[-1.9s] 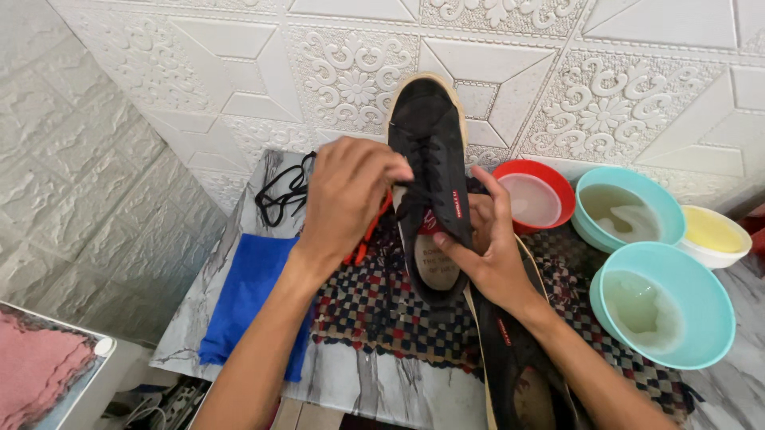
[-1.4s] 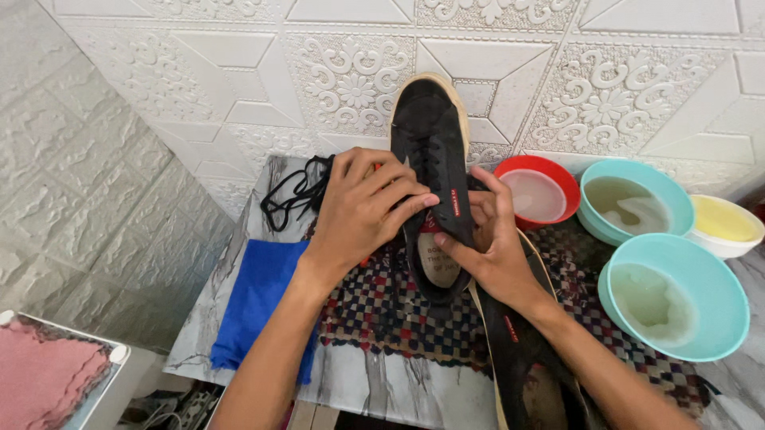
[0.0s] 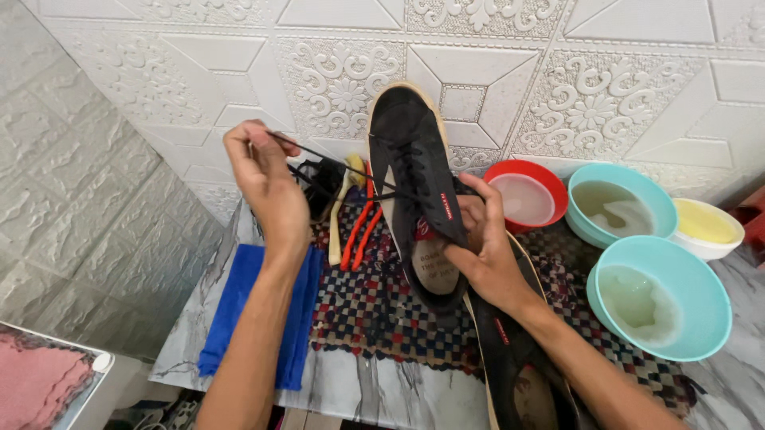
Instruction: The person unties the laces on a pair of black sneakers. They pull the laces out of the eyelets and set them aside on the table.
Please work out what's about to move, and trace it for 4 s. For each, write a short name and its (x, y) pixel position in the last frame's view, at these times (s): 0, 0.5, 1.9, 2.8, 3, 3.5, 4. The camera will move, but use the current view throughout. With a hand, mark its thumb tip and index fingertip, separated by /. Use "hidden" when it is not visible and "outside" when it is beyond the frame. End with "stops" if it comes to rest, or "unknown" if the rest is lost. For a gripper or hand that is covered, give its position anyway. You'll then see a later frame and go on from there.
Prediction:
black sneaker: (418, 191) (430, 188) (449, 177) (446, 177) (432, 181) (441, 180) (446, 181)
black shoelace: (365, 177) (420, 173) (444, 171) (395, 172) (373, 173) (367, 170) (442, 157)
left hand: (253, 134)/(265, 136) (433, 210)/(440, 188) (436, 199)/(442, 190) (340, 149)/(334, 158) (296, 111)/(292, 135) (286, 106)/(283, 151) (438, 204)/(460, 176)
right hand: (441, 247)/(466, 175) (444, 241)/(471, 176) (460, 231)/(492, 168) (465, 226)/(493, 167) (461, 232)/(489, 170) (462, 227)/(487, 171) (463, 229)/(481, 182)

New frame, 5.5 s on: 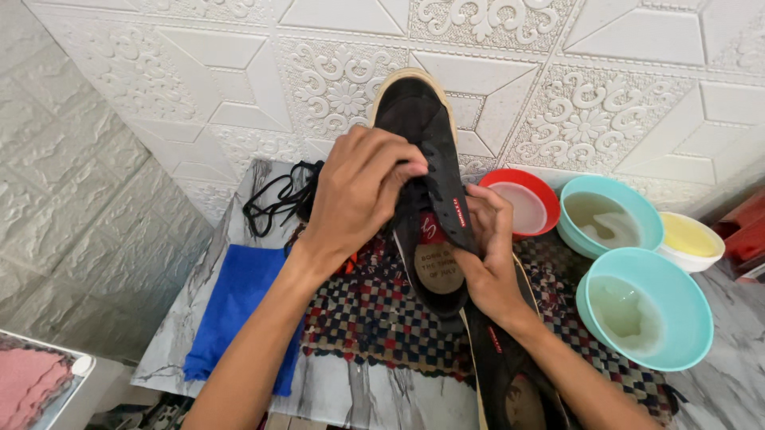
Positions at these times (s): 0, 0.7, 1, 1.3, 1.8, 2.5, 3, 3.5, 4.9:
black sneaker: (430, 191) (428, 190) (440, 187) (444, 182) (425, 190) (433, 189) (428, 194) (439, 188) (425, 215)
black shoelace: (423, 179) (395, 161) (444, 179) (444, 158) (358, 157) (435, 171) (408, 205) (435, 170) (426, 207)
left hand: (424, 165)/(426, 161) (342, 119)/(357, 134) (443, 208)/(449, 164) (454, 195)/(452, 180) (239, 97)/(250, 99) (450, 204)/(448, 195) (335, 120)/(346, 125) (454, 212)/(441, 187) (423, 223)/(435, 205)
right hand: (450, 243)/(473, 185) (452, 242)/(475, 184) (463, 243)/(477, 178) (464, 248)/(479, 177) (462, 242)/(473, 175) (451, 247)/(472, 187) (456, 249)/(477, 191) (460, 251)/(485, 186) (448, 267)/(460, 212)

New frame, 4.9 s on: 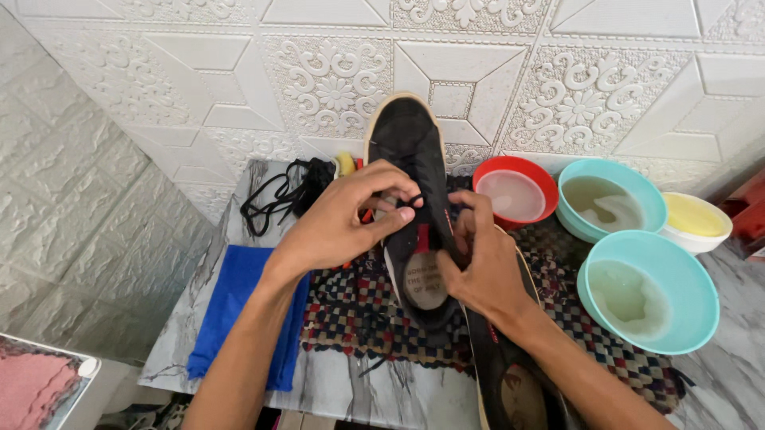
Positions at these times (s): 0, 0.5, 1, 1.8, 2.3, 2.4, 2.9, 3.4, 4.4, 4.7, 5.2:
black sneaker: (417, 205) (410, 203) (414, 202) (421, 200) (428, 195) (427, 197) (425, 200) (418, 217) (417, 220) (407, 219) (414, 222)
black shoelace: (414, 197) (397, 195) (373, 174) (358, 210) (398, 209) (362, 182) (414, 206) (409, 210) (411, 220) (361, 179) (399, 210)
left hand: (411, 213)/(423, 194) (413, 209)/(386, 218) (321, 124)/(332, 133) (284, 106)/(299, 143) (407, 195)/(398, 190) (325, 132)/(333, 143) (437, 202)/(427, 191) (409, 179)/(403, 174) (414, 190)/(425, 191) (334, 135)/(333, 139) (382, 186)/(403, 173)
right hand: (443, 257)/(451, 201) (450, 247)/(449, 220) (454, 233)/(444, 218) (464, 229)/(452, 221) (466, 224)/(461, 229) (467, 224)/(460, 226) (460, 232)/(452, 229) (455, 241)/(443, 228) stops

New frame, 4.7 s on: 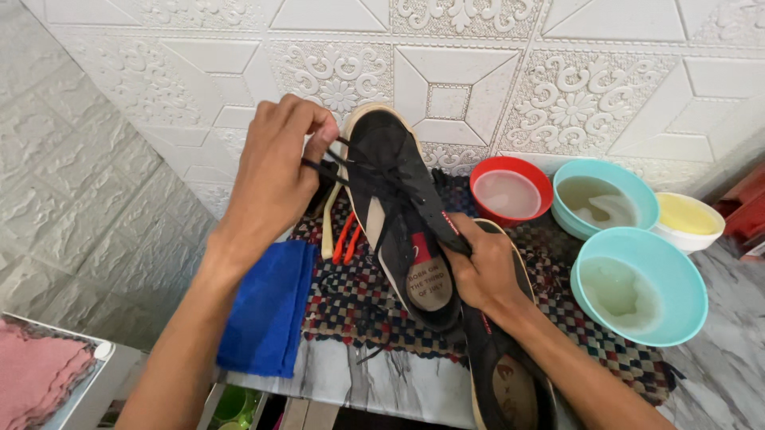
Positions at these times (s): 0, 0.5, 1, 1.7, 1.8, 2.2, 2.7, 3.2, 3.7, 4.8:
black shoelace: (359, 173) (395, 204) (400, 203) (380, 189) (349, 153) (389, 207) (385, 210) (402, 221) (372, 226) (370, 251)
left hand: (334, 132)/(332, 136) (380, 181)/(399, 169) (419, 204)/(423, 183) (347, 131)/(350, 125) (296, 105)/(294, 107) (417, 210)/(417, 189) (416, 195)/(400, 204) (414, 205)/(410, 214) (392, 239)/(355, 247) (378, 234)/(361, 226)

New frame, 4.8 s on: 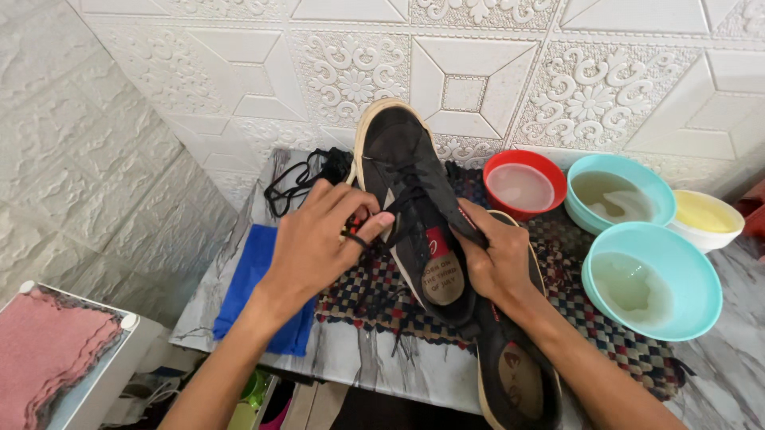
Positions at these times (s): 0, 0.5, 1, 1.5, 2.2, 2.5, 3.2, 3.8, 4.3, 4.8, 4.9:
black shoelace: (382, 233) (351, 203) (387, 260) (392, 264) (408, 192) (403, 227) (403, 238) (403, 229) (406, 211) (358, 134) (346, 148)
left hand: (391, 217)/(375, 209) (298, 166)/(291, 187) (406, 203)/(412, 180) (430, 180)/(414, 189) (451, 187)/(420, 185) (416, 141)/(419, 157) (440, 181)/(458, 153) (430, 167)/(436, 172) (419, 171)/(449, 166) (259, 66)/(266, 72) (301, 99)/(307, 96)
right hand: (455, 225)/(450, 203) (456, 224)/(455, 202) (454, 225)/(452, 202) (444, 221)/(458, 186) (457, 216)/(455, 197) (455, 213)/(450, 190) (457, 215)/(455, 194) (455, 214)/(459, 188) (455, 213)/(460, 185) (452, 217)/(452, 190) (451, 217)/(453, 190)

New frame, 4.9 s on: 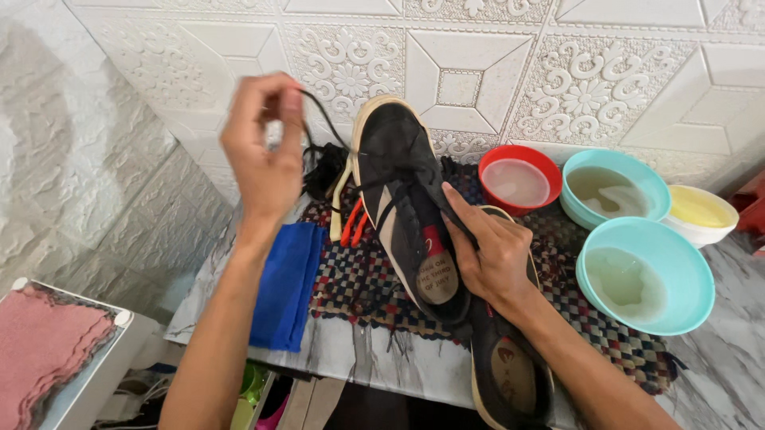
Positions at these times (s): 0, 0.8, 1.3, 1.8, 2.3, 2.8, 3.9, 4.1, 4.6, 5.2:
black shoelace: (341, 143) (392, 194) (379, 283) (413, 191) (414, 187) (399, 190) (357, 165) (339, 174) (347, 182) (368, 186)
left hand: (295, 93)/(300, 90) (403, 139)/(417, 154) (412, 178)/(409, 167) (418, 192)/(415, 185) (421, 190)/(417, 182) (405, 190)/(396, 197) (295, 146)/(270, 152) (259, 113)/(239, 120) (297, 124)/(283, 146) (342, 164)/(344, 171)
right hand: (447, 214)/(448, 186) (450, 214)/(446, 191) (452, 214)/(450, 191) (447, 212)/(447, 191) (456, 225)/(455, 200) (452, 229)/(454, 211) (460, 217)/(463, 212) (451, 222)/(455, 217) (458, 218)/(461, 217) (458, 220)/(462, 220)

